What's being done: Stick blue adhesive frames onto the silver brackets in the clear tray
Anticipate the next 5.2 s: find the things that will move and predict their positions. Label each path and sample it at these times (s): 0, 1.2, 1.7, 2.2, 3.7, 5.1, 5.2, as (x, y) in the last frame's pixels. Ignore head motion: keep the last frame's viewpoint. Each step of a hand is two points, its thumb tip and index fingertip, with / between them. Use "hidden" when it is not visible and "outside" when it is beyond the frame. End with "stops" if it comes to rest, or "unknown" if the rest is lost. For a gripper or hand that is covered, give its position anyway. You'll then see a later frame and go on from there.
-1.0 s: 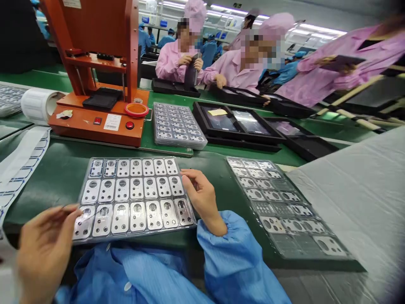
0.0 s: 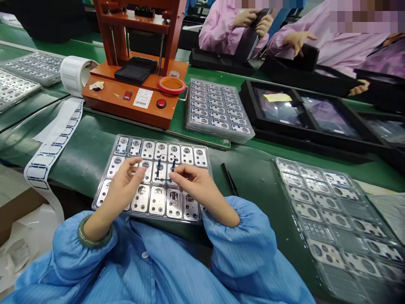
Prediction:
blue adhesive frame: (165, 168) (155, 168) (148, 147) (149, 149) (146, 154) stops
left hand: (144, 169)/(141, 159) (145, 173)/(144, 177) (142, 147)/(138, 151) (143, 150)/(141, 155) (144, 155)/(141, 157) (144, 158)/(139, 156) (143, 158)/(139, 156)
right hand: (170, 173)/(172, 178) (163, 175)/(162, 179) (153, 148)/(155, 154) (153, 152)/(154, 157) (152, 156)/(151, 160) stops

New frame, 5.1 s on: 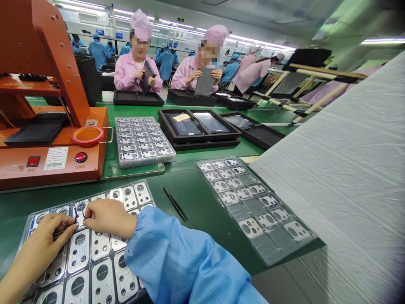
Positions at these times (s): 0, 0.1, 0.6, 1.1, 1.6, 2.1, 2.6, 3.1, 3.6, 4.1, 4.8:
blue adhesive frame: (80, 215) (80, 215) (78, 215) (75, 208) (72, 208) (70, 208) (70, 207) (66, 209) stops
silver bracket: (81, 212) (81, 212) (81, 212) (75, 206) (72, 205) (70, 205) (70, 204) (66, 206) (64, 208) stops
left hand: (76, 225)/(73, 223) (76, 225)/(73, 222) (75, 224)/(72, 221) (68, 225)/(65, 219) (67, 224)/(63, 217) (69, 224)/(63, 217) (68, 224)/(62, 217) (66, 227)/(59, 221) (65, 230)/(56, 224) stops
right hand: (84, 223)/(88, 220) (84, 223)/(88, 220) (83, 222)/(88, 219) (82, 217)/(84, 213) (79, 216)/(80, 214) (78, 217)/(80, 213) (76, 218)/(80, 214) (74, 218)/(77, 214) stops

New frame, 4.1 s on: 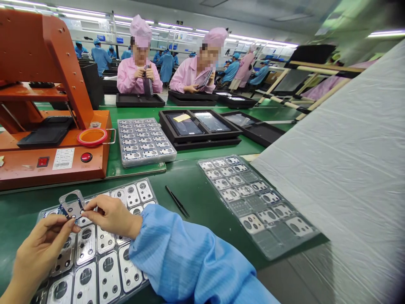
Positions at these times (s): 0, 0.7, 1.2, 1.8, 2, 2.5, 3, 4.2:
left hand: (74, 226)/(65, 220) (74, 225)/(64, 221) (75, 223)/(68, 219) (75, 222)/(67, 218) (75, 221)/(68, 219) (75, 223)/(66, 221) (74, 223)/(66, 221) (73, 217)/(59, 212)
right hand: (80, 217)/(83, 211) (81, 216)/(82, 212) (82, 214)/(84, 210) (82, 214)/(84, 211) (83, 214)/(84, 211) (82, 215)/(83, 211) (82, 215)/(84, 211) (86, 209)/(88, 210)

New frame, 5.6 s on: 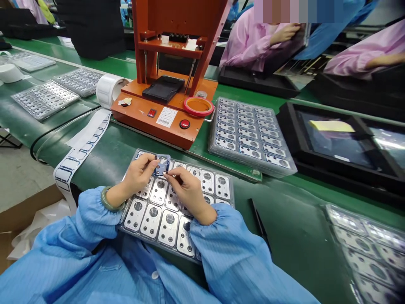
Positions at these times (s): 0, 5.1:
blue adhesive frame: (161, 167) (173, 188)
silver bracket: (161, 166) (173, 187)
right hand: (167, 177)/(166, 177) (177, 177)/(179, 186)

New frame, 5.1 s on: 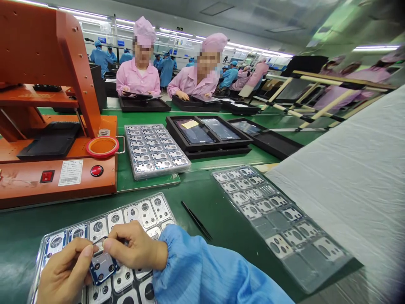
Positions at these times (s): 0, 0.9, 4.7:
blue adhesive frame: (103, 266) (87, 268) (94, 246)
silver bracket: (103, 263) (87, 266) (93, 245)
right hand: (103, 247)/(112, 252) (100, 238)/(108, 247) (107, 250)/(108, 250)

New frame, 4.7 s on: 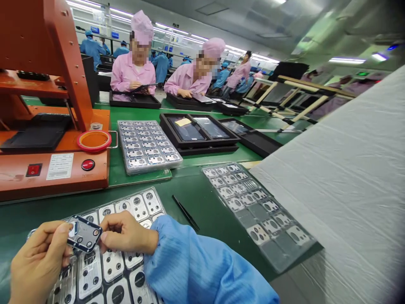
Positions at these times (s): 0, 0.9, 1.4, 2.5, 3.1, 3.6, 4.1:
blue adhesive frame: (85, 235) (72, 235) hidden (47, 247) stops
silver bracket: (84, 234) (71, 235) (79, 224) (47, 247) stops
right hand: (98, 240)/(99, 240) (99, 233)/(90, 220) (89, 253)/(83, 244) (88, 240)/(84, 242) (86, 241)/(84, 245) (86, 240)/(84, 245) (81, 250)/(80, 256)

